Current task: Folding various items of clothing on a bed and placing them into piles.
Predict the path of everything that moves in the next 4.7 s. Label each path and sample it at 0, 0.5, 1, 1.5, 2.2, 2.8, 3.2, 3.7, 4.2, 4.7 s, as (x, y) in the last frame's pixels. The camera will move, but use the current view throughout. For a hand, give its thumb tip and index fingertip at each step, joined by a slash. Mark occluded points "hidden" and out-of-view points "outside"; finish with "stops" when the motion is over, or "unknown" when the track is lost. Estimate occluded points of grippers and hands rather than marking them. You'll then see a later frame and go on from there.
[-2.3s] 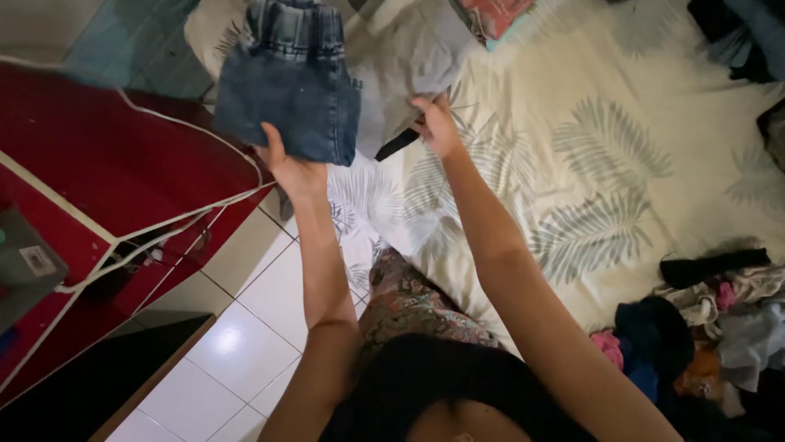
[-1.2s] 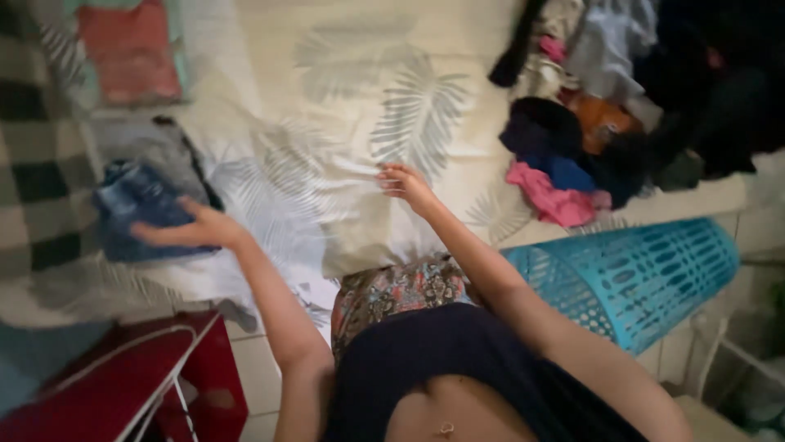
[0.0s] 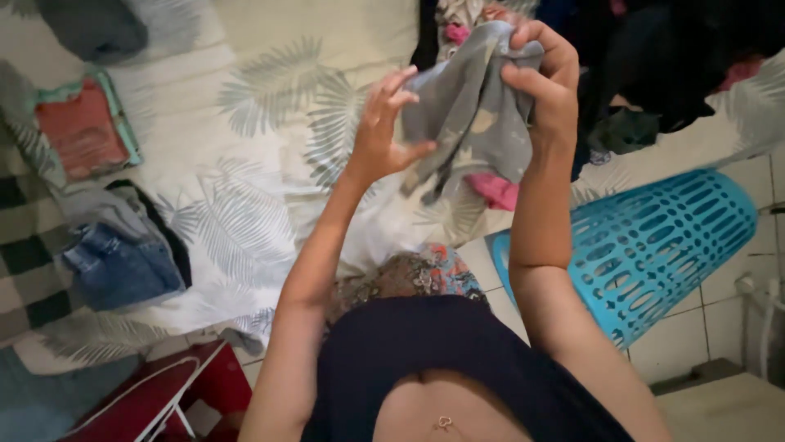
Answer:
grey-blue patterned shirt: (472, 110) (404, 149) (310, 136) (329, 134) (349, 131) (327, 144) (346, 170) (341, 145) (344, 145) (348, 149)
left hand: (432, 133)/(410, 87) (400, 179)/(383, 152) (268, 197)/(257, 190) (407, 187)/(401, 171) (283, 127)/(275, 122) (270, 215)/(255, 216) (318, 249)/(319, 257) (286, 192)/(275, 191) (303, 174)/(266, 150) (279, 142)/(273, 132)
right hand: (507, 79)/(519, 47) (383, 114)/(382, 103) (330, 87)/(316, 83) unknown

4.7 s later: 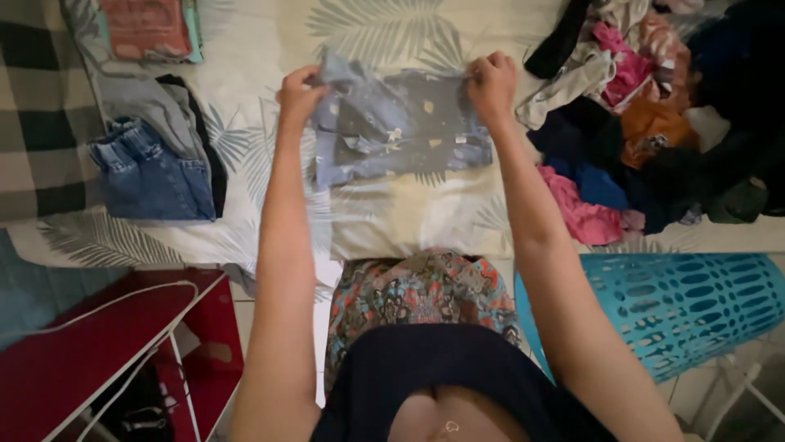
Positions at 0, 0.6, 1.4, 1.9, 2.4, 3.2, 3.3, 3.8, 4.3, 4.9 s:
grey-blue patterned shirt: (400, 123) (397, 139) (389, 135) (374, 136) (373, 138) (322, 144) (318, 148) (288, 130) outside outside
left hand: (327, 90)/(323, 76) (342, 137)/(346, 116) (404, 129)/(402, 106) (349, 123)/(356, 119) (391, 152)/(372, 122) (313, 168)/(318, 145) (306, 173)/(311, 148) (287, 148)/(287, 131) (183, 19)/(183, 13) (179, 18)/(146, 33)
right hand: (473, 80)/(473, 74) (458, 125)/(460, 102) (451, 114)/(467, 105) (409, 124)/(418, 118) (400, 124)/(414, 126) (357, 142)/(372, 117) (362, 130)/(354, 129) (353, 122)/(340, 136) (359, 103)/(346, 130) (364, 102)/(348, 130)

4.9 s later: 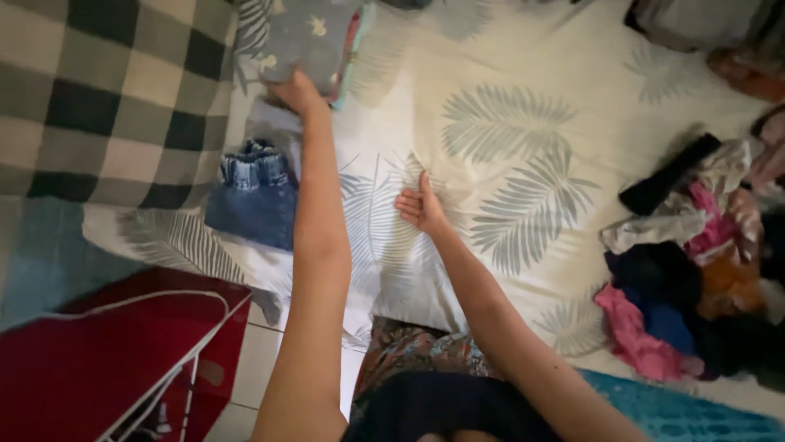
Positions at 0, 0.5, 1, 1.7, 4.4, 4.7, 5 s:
grey-blue patterned shirt: (307, 39) (336, 54) stops
small black garment: (644, 270) (644, 270) (644, 270) (673, 276) (650, 174) stops
navy pants: hidden hidden (697, 311) (697, 311) (455, 64) (458, 169) (443, 187)
left hand: (299, 65)/(265, 68) (364, 96)/(337, 71) (477, 258)/(479, 241) (616, 260)/(634, 219) unknown
right hand: (429, 175)/(403, 193) (428, 179)/(400, 181) (587, 250)/(600, 239) (740, 278)/(715, 266) (707, 162)/(692, 136) (623, 172)/(610, 161) (564, 192)/(575, 194)

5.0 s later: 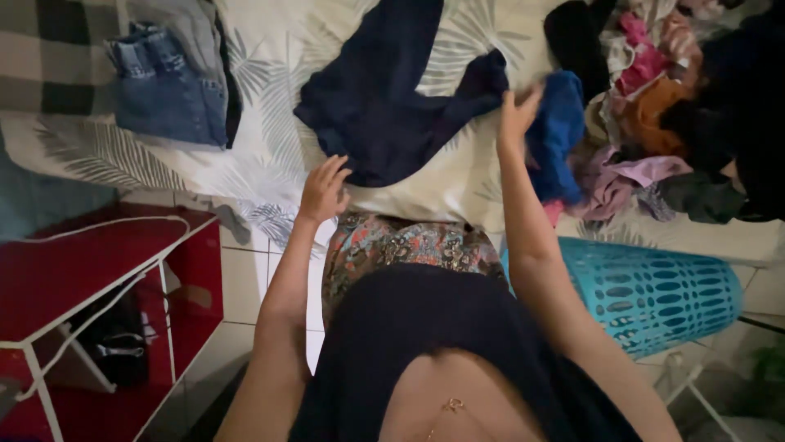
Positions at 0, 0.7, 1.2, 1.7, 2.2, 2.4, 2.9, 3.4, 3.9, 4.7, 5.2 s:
folded blue denim jeans: (166, 92) (166, 92) (166, 92) (166, 92) (166, 92) (166, 92) (166, 92) (166, 92) (166, 92) (166, 92) (142, 183)
navy pants: (380, 110) (374, 116) (384, 119) (378, 110) (376, 87) (371, 82) (371, 95) (394, 56) (396, 71) (270, 118) (267, 129)
left hand: (343, 192)/(353, 173) (343, 196)/(345, 190) (351, 204)/(355, 179) (348, 190)/(341, 176) (314, 165)/(313, 165) (328, 165)/(300, 165) (330, 148)/(315, 139) (366, 97)/(358, 97) (371, 99)/(388, 92) (236, 179)/(236, 179) (193, 175)/(194, 173)
right hand: (509, 93)/(520, 93) (538, 70)/(535, 62) (510, 88)/(529, 94) (542, 53)/(540, 57) outside (407, 5)/outside (380, 106)/(362, 109) (440, 64)/(400, 82) (421, 92)/(405, 101) (321, 138)/(302, 124) (319, 142)/(301, 128)

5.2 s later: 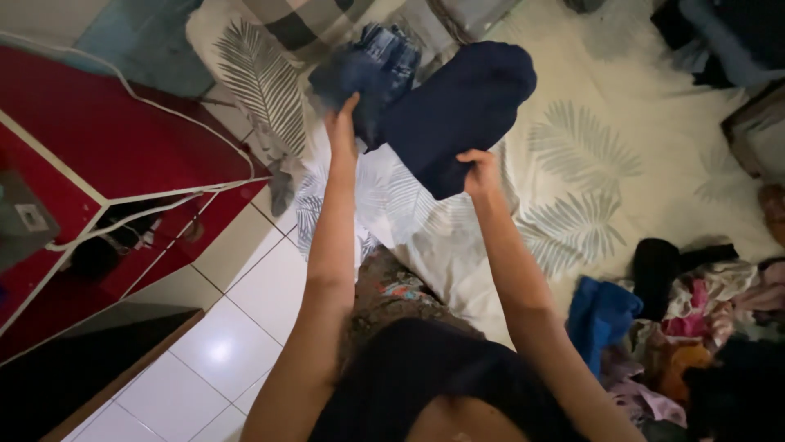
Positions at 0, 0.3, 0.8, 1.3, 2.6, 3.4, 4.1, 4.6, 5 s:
folded blue denim jeans: (362, 74) (301, 68) (335, 64) (382, 67) (380, 42) stops
navy pants: (456, 117) (452, 74) (418, 37) (443, 15) stops
bright blue pants: (601, 319) (601, 319) (601, 319) (601, 319) (601, 266) (605, 247) (634, 222) (527, 215) (531, 201)
left hand: (352, 92)/(347, 89) (289, 91)/(301, 69) (315, 95)/(324, 71) (360, 84)/(369, 77) (557, 232)/(557, 225) (599, 237)/(608, 218) (577, 231)/(585, 236) (450, 229)/(461, 229) (462, 196)/(450, 193)
right hand: (463, 155)/(456, 133) (457, 126)/(450, 99) (385, 115)/(381, 99) (406, 108)/(402, 100) (602, 279)/(595, 274) (617, 276)/(613, 257) (702, 335)/(706, 323) (592, 284)/(590, 270) (610, 198)/(613, 194)

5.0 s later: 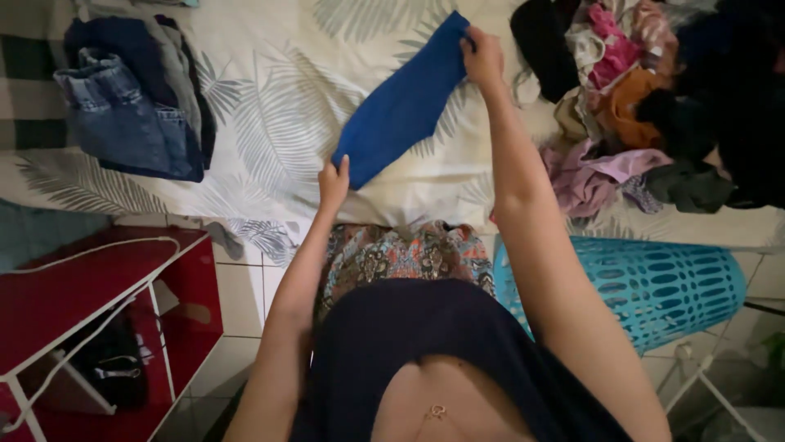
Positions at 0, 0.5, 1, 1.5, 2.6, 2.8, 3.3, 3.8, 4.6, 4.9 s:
bright blue pants: (402, 108) (406, 99) (409, 102) (413, 96) (400, 106) (339, 143) (116, 149) (83, 143) (101, 107) (101, 107)
orange garment: (632, 108) (632, 108) (632, 108) (632, 108) (632, 108) (632, 108) (632, 108) (632, 108) (632, 108) (607, 93)
left hand: (348, 156)/(341, 160) (354, 164)/(337, 156) (369, 135)/(377, 133) (398, 126)/(396, 128) (387, 112)/(390, 105) (330, 139)/(346, 124) (130, 176)/(122, 163) (152, 111)/(93, 100) (402, 171)/(408, 153) (409, 173)/(413, 160)
right hand: (466, 37)/(467, 29) (394, 147)/(386, 99) (410, 115)/(405, 109) (419, 113)/(416, 93) (426, 82)/(425, 87) (382, 119)/(380, 117) (302, 166)/(299, 159) (307, 162)/(303, 159) (529, 133)/(540, 118) (618, 105)/(626, 102)

